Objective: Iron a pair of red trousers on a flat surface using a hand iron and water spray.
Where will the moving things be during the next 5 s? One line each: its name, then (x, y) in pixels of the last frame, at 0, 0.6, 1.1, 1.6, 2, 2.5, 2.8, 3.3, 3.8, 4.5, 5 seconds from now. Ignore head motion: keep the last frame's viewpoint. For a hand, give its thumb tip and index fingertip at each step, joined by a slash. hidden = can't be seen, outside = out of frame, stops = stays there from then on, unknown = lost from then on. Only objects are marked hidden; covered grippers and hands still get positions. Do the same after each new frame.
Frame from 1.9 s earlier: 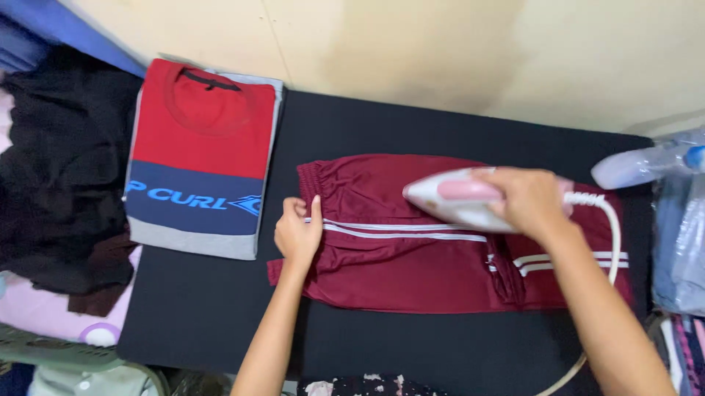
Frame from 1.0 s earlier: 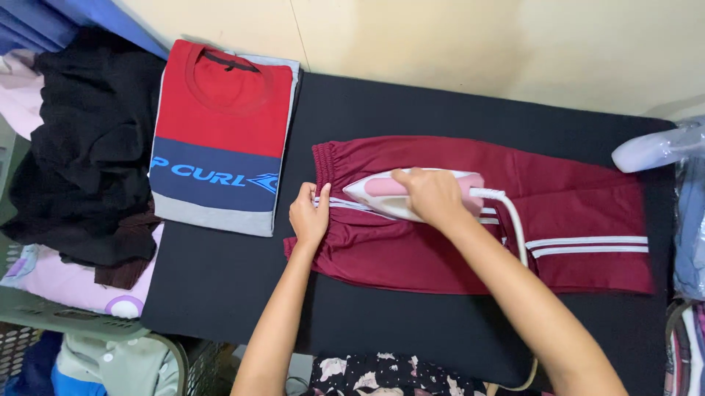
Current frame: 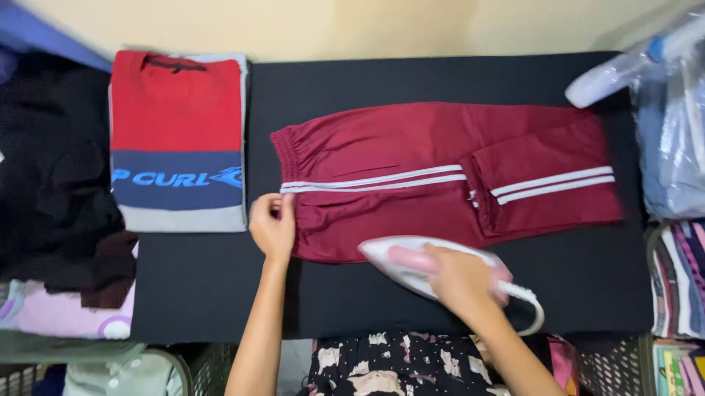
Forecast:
dark red trousers with white stripes: (446, 179) (437, 178) (438, 174) (403, 187) (400, 186) (405, 187) (418, 195) (414, 194) (414, 188) (418, 191) (416, 182)
pink and white hand iron: (432, 271) (599, 279) (618, 280) stops
left hand: (294, 196)/(284, 200) (490, 207)/(470, 198) (468, 187)/(445, 169) (312, 200)/(293, 192) (337, 187)/(322, 154) (296, 232)/(262, 232) (293, 247)/(266, 252) (315, 236)/(284, 218) (436, 233)/(411, 193) (388, 202)/(363, 160) (433, 230)/(417, 190)
right hand: (438, 271)/(425, 248) (642, 263)/(674, 272) (552, 214)/(573, 197) (501, 212)/(513, 185) (470, 155)/(486, 126) (518, 208)/(530, 205) (541, 207)/(550, 216) (506, 213)/(528, 190) (520, 231)/(523, 218) (442, 181)/(451, 148) (520, 208)/(549, 197)

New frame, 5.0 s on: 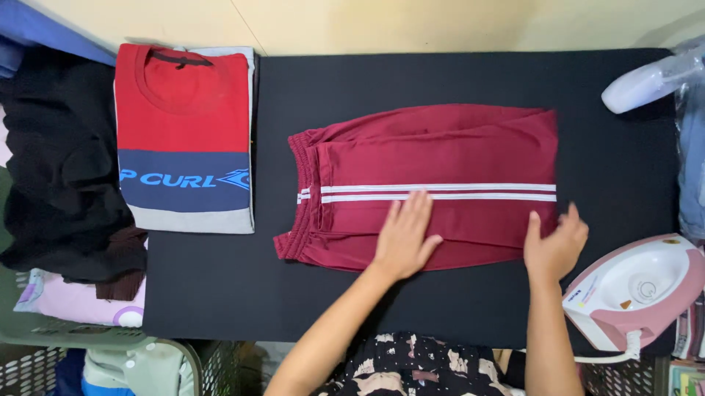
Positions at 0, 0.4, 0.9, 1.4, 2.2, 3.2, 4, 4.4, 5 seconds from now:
dark red trousers with white stripes: (424, 185) (429, 187) (360, 198) (354, 195) (409, 207) (407, 205) (412, 203) (404, 211) (404, 211)
pink and white hand iron: (637, 291) (637, 291) (637, 291) (637, 291) (637, 291) (637, 291) (604, 273) (487, 225) (466, 174)
left hand: (439, 235)/(424, 193) (396, 206)/(412, 189) (372, 206)/(391, 191) (317, 205)/(308, 203) (368, 222)/(347, 204) (395, 252)/(388, 216) (347, 198)/(345, 204) (387, 202)/(369, 170) (393, 200)/(378, 168)
right hand: (533, 215)/(566, 205) (545, 220)/(553, 201) (376, 196)/(384, 161) (396, 186)/(403, 155) (461, 196)/(483, 169) (441, 234)/(474, 204) (632, 266)/(665, 253) (494, 225)/(514, 180) (475, 159)/(492, 132)

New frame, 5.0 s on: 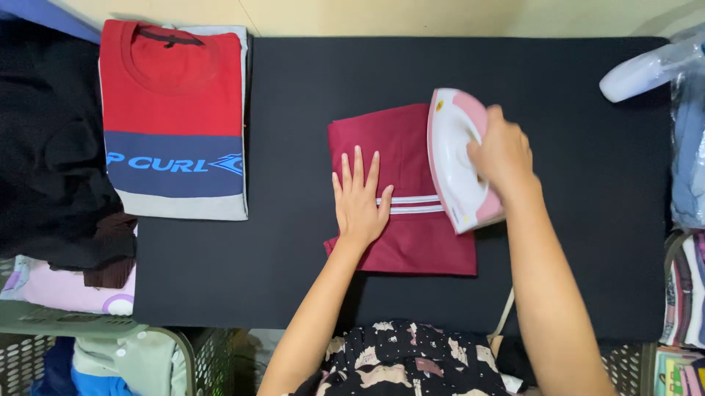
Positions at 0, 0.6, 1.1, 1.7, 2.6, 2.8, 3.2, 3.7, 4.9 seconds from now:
dark red trousers with white stripes: (402, 192) (402, 192) (402, 192) (402, 192) (400, 188) (401, 196) (404, 200) (495, 143) (414, 187)
pink and white hand iron: (465, 160) (461, 127) (398, 138) (455, 133) (494, 272) (548, 247) (586, 238) stops
left hand: (390, 187)/(375, 153) (391, 195)/(366, 163) (398, 224)/(370, 189) (395, 220)/(370, 184) (356, 176)/(332, 156) (355, 179)/(329, 164) (363, 185)/(355, 173) (382, 177)/(379, 139) (378, 212)/(356, 201)
right hand: (474, 145)/(492, 117) (470, 114)/(469, 82) (401, 127)/(383, 111) (460, 116)/(453, 96) (504, 264)/(498, 246) (560, 239)/(572, 227) (463, 162)/(476, 154) (538, 146)/(555, 115) (480, 227)/(491, 218)

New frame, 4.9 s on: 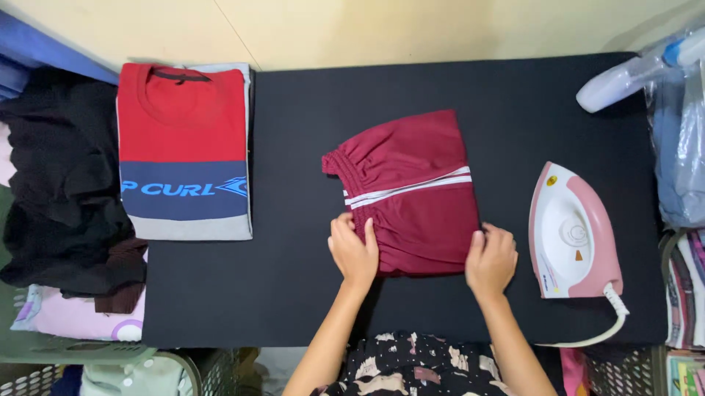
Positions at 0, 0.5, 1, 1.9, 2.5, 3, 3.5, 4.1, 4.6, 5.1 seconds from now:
pink and white hand iron: (573, 233) (573, 233) (555, 234) (405, 190) (465, 154) (474, 169) (477, 225) (402, 222) (403, 234) (401, 226)
left hand: (372, 221)/(350, 212) (368, 235)/(358, 248) (359, 187)/(354, 199) (360, 185)/(344, 162) (357, 185)/(344, 161) (355, 185)/(342, 160) (354, 185)/(341, 160) (364, 204)/(357, 177) stops
right hand: (473, 232)/(484, 224) (489, 225)/(494, 237) (559, 214)/(581, 191) (381, 169)/(369, 136) (461, 125)/(463, 96) (478, 142)/(485, 112) (483, 208)/(494, 174) (392, 207)/(397, 168) (394, 223)/(397, 182) (393, 214)/(392, 169)

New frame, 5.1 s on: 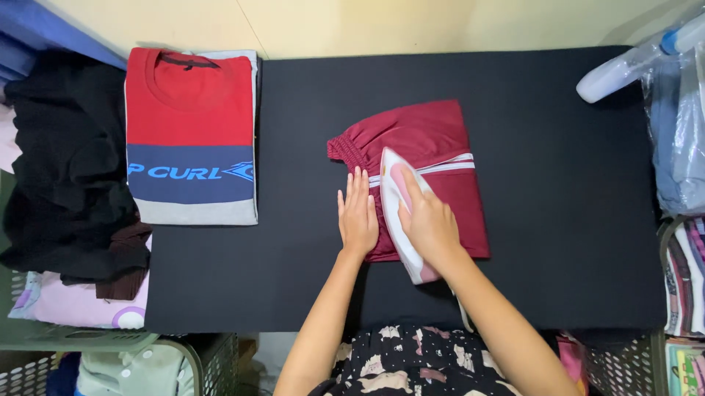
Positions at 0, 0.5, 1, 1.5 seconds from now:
pink and white hand iron: (411, 218) (466, 213) (484, 176) (492, 199)
right hand: (403, 205)/(404, 162) (467, 201)/(472, 157) (489, 158)/(486, 117) (500, 186)/(504, 142)

